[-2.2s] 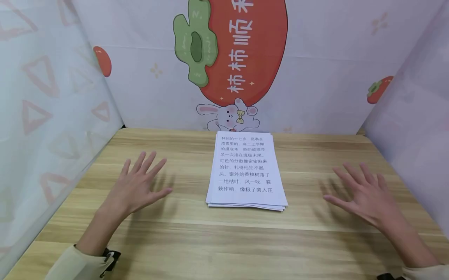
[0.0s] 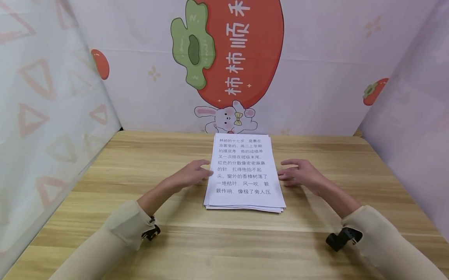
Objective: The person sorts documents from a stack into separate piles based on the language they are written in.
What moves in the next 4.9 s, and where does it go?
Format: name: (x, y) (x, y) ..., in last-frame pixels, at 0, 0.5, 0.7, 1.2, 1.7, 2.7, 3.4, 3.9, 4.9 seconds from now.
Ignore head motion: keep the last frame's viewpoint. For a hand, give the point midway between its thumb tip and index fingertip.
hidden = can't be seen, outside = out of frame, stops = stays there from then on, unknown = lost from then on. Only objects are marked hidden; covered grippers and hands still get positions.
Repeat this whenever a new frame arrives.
white sheet with Chinese text: (243, 166) (243, 166) (243, 166) (243, 166) (245, 166) (244, 165) (237, 161) (225, 160) (203, 160)
left hand: (210, 167) (214, 160) (215, 158) (215, 158) (215, 154) (218, 154) (206, 151) (194, 149) (172, 150)
right hand: (283, 168) (280, 159) (280, 158) (279, 158) (278, 156) (273, 156) (267, 151) (260, 148) (236, 149)

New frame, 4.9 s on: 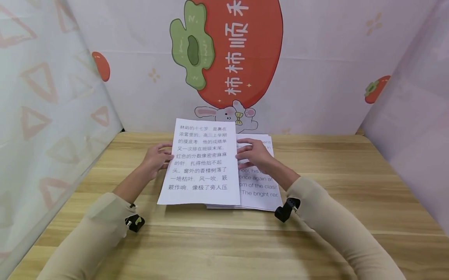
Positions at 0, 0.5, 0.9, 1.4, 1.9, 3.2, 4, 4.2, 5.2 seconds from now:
white sheet with Chinese text: (203, 159) (194, 158) (186, 160) (177, 163) (176, 166) (173, 168) (179, 170) (174, 171) (166, 168)
left hand: (172, 150) (162, 147) (155, 148) (146, 149) (147, 151) (161, 152) (183, 157) (178, 157) (201, 156)
right hand: (236, 148) (227, 150) (219, 147) (210, 150) (206, 150) (224, 155) (271, 152) (273, 151) (282, 154)

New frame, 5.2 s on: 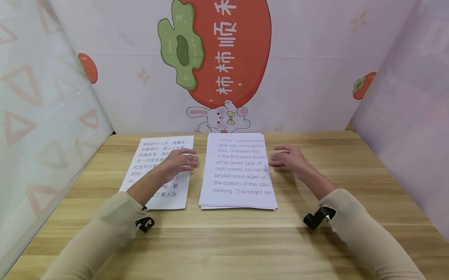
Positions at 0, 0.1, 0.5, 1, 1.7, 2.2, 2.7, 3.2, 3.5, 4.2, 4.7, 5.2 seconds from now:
white sheet with English text: (237, 167) (237, 167) (237, 167) (237, 167) (237, 167) (237, 167) (237, 169) (238, 168) (238, 168) (239, 167) (240, 166) (242, 158)
left hand: (194, 156) (197, 158) (204, 160) (205, 159) (205, 158) (204, 156) (205, 158) (207, 158) (207, 158) (208, 159) (207, 158) (205, 154)

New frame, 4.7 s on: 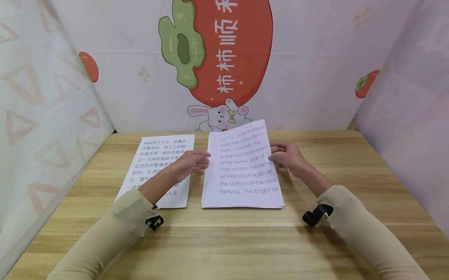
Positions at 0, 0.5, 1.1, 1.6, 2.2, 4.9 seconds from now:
white sheet with English text: (241, 165) (243, 157) (247, 164) (253, 161) (266, 158) (305, 166)
left hand: (208, 158) (206, 153) (213, 155) (218, 154) (229, 152) (272, 155)
right hand: (269, 152) (271, 150) (276, 151) (283, 150) (297, 147) unknown

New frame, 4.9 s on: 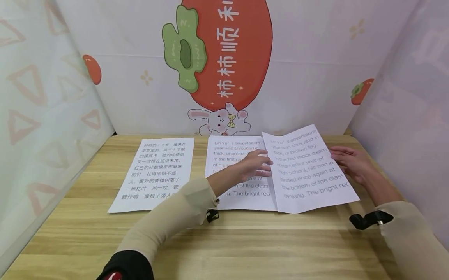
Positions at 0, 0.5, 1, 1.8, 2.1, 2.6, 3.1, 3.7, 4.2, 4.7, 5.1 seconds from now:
left hand: (271, 158) (278, 161) (280, 162) (280, 162) (280, 162) (268, 158) (231, 146) (202, 150) (202, 157) (202, 158) (204, 160)

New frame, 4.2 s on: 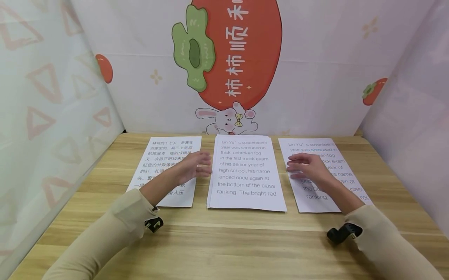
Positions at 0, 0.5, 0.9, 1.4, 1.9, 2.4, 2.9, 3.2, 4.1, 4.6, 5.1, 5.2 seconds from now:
left hand: (209, 155) (209, 156) (211, 158) (212, 158) (212, 158) (213, 158) (213, 159) (212, 158) (211, 158) (214, 157) (220, 156) (221, 156)
right hand: (290, 163) (285, 162) (284, 163) (285, 163) (283, 163) (283, 160) (277, 161) (276, 162) (279, 159) (281, 158) (286, 156) (287, 156)

